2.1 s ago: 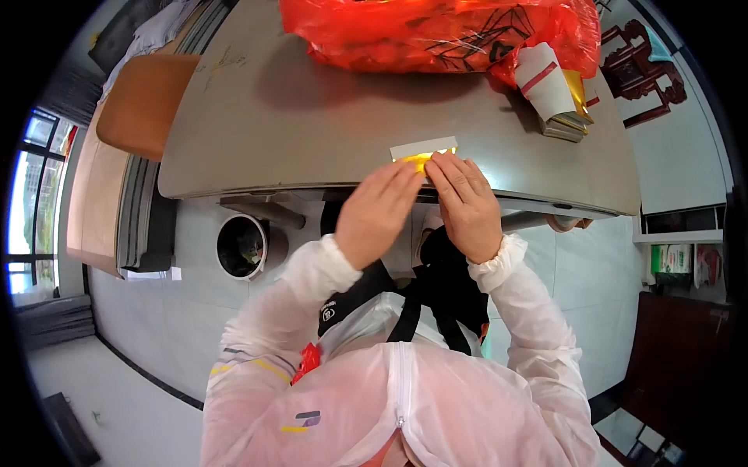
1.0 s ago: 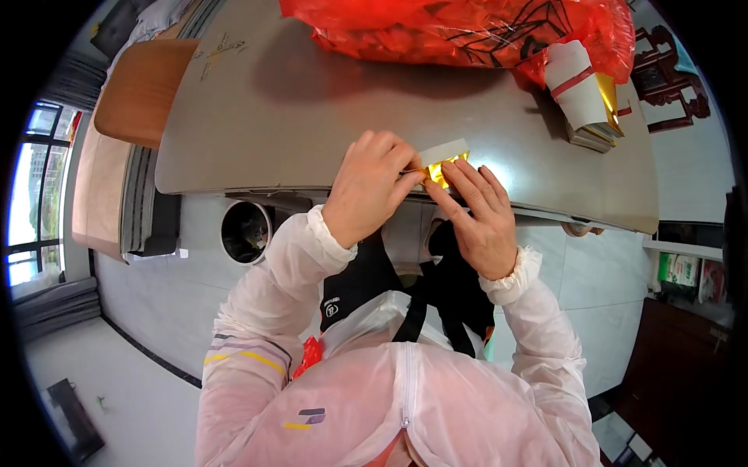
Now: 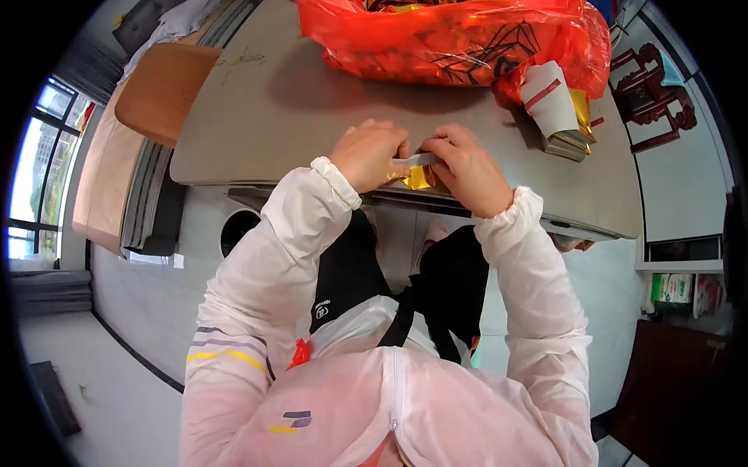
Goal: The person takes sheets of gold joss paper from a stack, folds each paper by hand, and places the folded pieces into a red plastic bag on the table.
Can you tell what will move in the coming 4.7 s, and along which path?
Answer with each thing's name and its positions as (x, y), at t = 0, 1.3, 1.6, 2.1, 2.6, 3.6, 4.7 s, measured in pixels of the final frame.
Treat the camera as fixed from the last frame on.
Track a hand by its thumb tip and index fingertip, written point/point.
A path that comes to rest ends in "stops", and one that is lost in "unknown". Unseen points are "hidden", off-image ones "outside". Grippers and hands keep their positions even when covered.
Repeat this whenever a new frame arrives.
gold joss paper sheet: (417, 172) (435, 192) (438, 201) (441, 203) (437, 203) (425, 218) outside
left hand: (402, 169)/(396, 154) (410, 204)/(410, 198) (422, 207)/(427, 218) (420, 209)/(430, 222) (431, 216)/(423, 188) (405, 203)/(423, 186) (352, 146)/(353, 121)
right hand: (435, 163)/(424, 149) (451, 204)/(453, 189) (453, 213)/(447, 200) (451, 217)/(444, 205) (457, 211)/(461, 210) (441, 222)/(450, 233) outside

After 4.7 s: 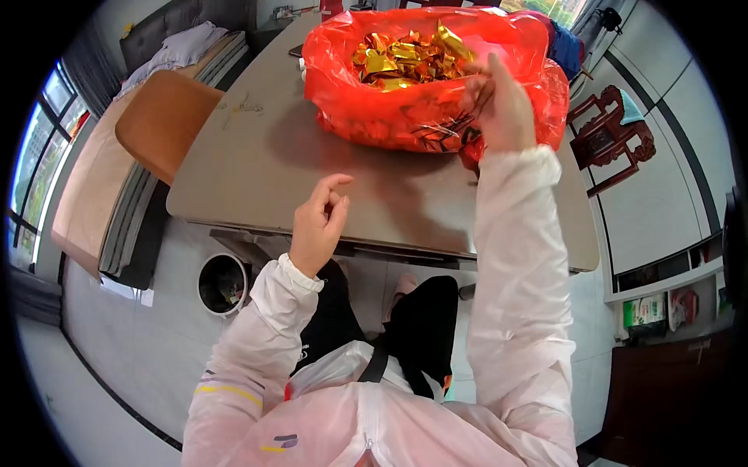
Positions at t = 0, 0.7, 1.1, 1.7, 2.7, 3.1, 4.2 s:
gold joss paper sheet: hidden (533, 152) (534, 157) (402, 219) (388, 211) stops
left hand: (343, 202)/(346, 181) (325, 201)/(327, 187) (330, 206)/(333, 191) (383, 257)/(398, 232) (389, 270)/(400, 233) (390, 271)/(400, 226) (390, 264)/(407, 233)
right hand: (493, 57)/(472, 76) (522, 186)/(511, 171) (528, 190)/(528, 190) (403, 259)/(405, 249) (405, 214)/(411, 202) (407, 219)/(408, 203) (421, 212)/(420, 206)

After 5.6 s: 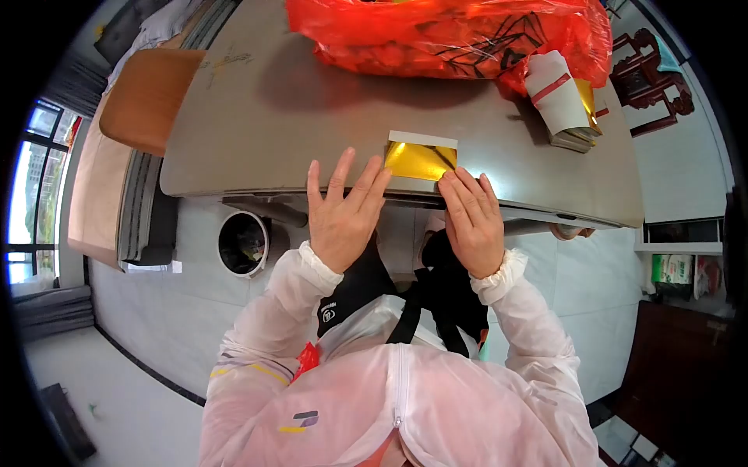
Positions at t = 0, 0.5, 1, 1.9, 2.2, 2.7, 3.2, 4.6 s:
gold joss paper sheet: (421, 159) (443, 174) (426, 168) (428, 168) (431, 166) (431, 163) (428, 162) (421, 156)
left hand: (376, 201)/(384, 171) (418, 230)/(429, 209) (412, 195)/(411, 184) (416, 196)/(419, 171) (417, 191)/(418, 168) (416, 171)/(417, 152) (410, 163)/(407, 150) (432, 203)/(438, 157)
right hand: (454, 207)/(444, 181) (447, 207)/(454, 199) (452, 200)/(456, 181) (452, 195)/(451, 172) (452, 191)/(450, 168) (446, 176)/(451, 164) (448, 166)/(453, 158) (451, 204)/(448, 159)

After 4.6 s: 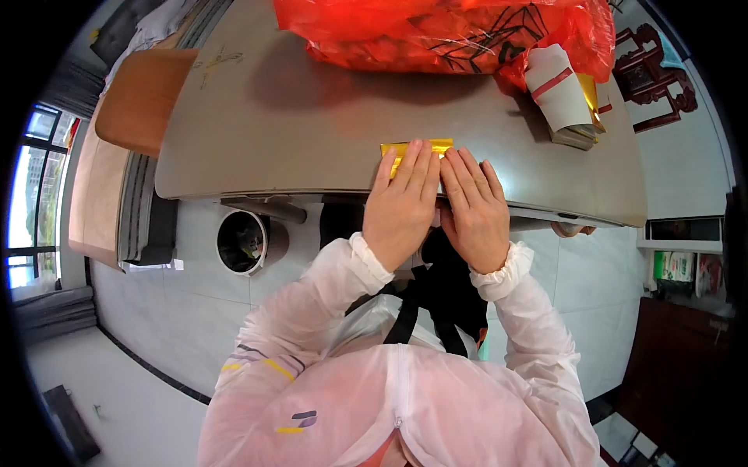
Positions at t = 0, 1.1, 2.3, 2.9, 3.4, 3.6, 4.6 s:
gold joss paper sheet: (417, 155) (465, 192) (413, 168) stops
left hand: (429, 203)/(434, 156) (439, 207)/(437, 162) (405, 210)/(428, 189) (409, 215)/(429, 188) (422, 208)/(445, 180) (405, 211)/(426, 186) (380, 190)/(388, 179)
right hand: (448, 204)/(444, 159) (436, 216)/(444, 200) (444, 181)/(447, 177) (441, 173)/(450, 168) (472, 195)/(459, 171) (466, 198)/(456, 172) (433, 208)/(416, 182)

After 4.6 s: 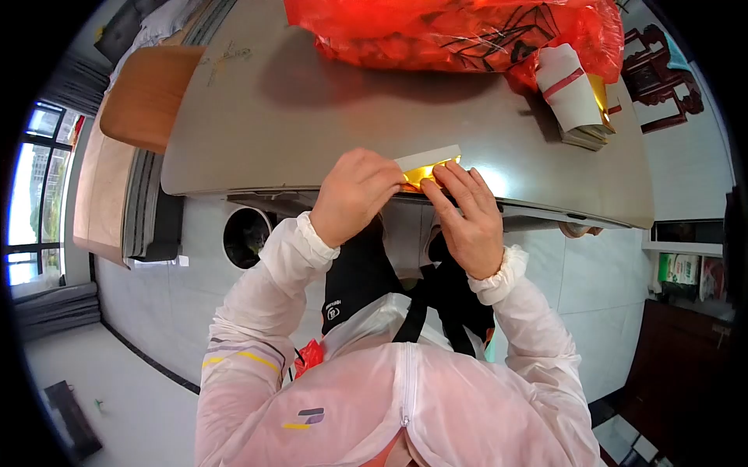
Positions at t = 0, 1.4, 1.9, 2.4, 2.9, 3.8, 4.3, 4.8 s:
gold joss paper sheet: (428, 168) (425, 173) (436, 175) (432, 173) (448, 201) (454, 213) (447, 221) (446, 224)
left hand: (391, 188)/(399, 176) (406, 165)/(401, 147) (411, 192)/(414, 174) (408, 196)/(415, 165) (422, 216)/(418, 210) (436, 227)/(431, 226) (433, 230)/(432, 198) (416, 228)/(436, 206)
right hand: (444, 207)/(428, 180) (445, 170)/(432, 150) (457, 170)/(453, 162) (445, 195)/(449, 155) (462, 209)/(466, 191) (479, 219)/(478, 207) (460, 234)/(469, 238) (456, 233)/(468, 239)

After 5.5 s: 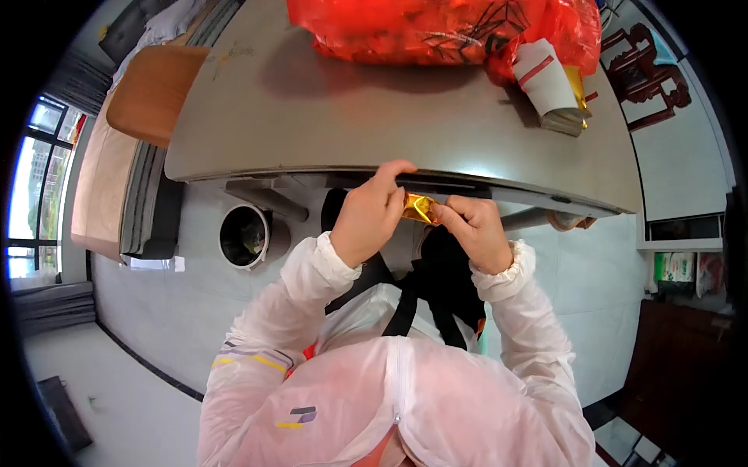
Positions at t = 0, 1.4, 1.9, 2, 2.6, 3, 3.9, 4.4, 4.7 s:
gold joss paper sheet: hidden (573, 76) (400, 147) (397, 150) (391, 139) (393, 137) (398, 139) (402, 137) (404, 140)
left hand: (399, 191)/(405, 168) (369, 140)/(370, 118) (390, 189)/(402, 171) (383, 185)/(394, 171) (389, 182)/(395, 148) (397, 202)/(406, 156) (392, 196)/(411, 158) (400, 199)/(411, 144) (392, 194)/(406, 139)
right hand: (434, 208)/(444, 220) (565, 119)/(566, 118) (425, 189)/(422, 177) (427, 187)/(424, 176) (415, 133)/(420, 127) (415, 134)/(413, 120) (439, 154)/(430, 141) (441, 178)/(430, 153) (438, 176)/(426, 150)

